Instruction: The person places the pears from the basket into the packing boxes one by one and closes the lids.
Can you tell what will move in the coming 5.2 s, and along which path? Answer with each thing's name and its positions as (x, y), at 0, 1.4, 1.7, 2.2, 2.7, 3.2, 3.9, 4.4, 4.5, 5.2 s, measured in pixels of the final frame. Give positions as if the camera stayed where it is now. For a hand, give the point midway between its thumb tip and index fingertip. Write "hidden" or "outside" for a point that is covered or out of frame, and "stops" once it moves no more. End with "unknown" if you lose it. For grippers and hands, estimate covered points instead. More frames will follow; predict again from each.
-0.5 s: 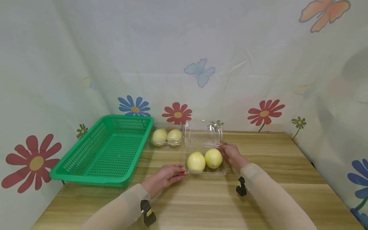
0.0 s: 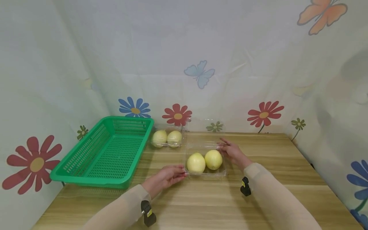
left hand: (182, 168) (181, 167) (179, 164) (182, 166) (182, 167) (181, 166) (187, 160) stops
right hand: (215, 141) (219, 146) (219, 147) (218, 148) (218, 149) (218, 149) (218, 151) (219, 149) (220, 147) (226, 164)

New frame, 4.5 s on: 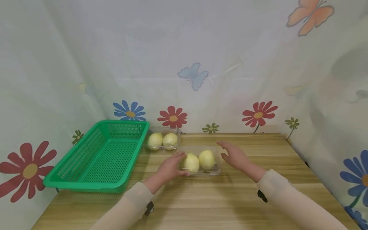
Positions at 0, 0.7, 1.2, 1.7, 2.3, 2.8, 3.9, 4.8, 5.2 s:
clear plastic clamshell box with two pears: (200, 162) (199, 161) (199, 161) (199, 162) (199, 161) (199, 161) (200, 160) (200, 157) (200, 154)
left hand: (184, 163) (184, 163) (184, 163) (184, 163) (185, 159) (179, 166) (169, 177) stops
right hand: (215, 148) (222, 165) (212, 170) (212, 170) (212, 170) (211, 170) (211, 169) (212, 165) (212, 162)

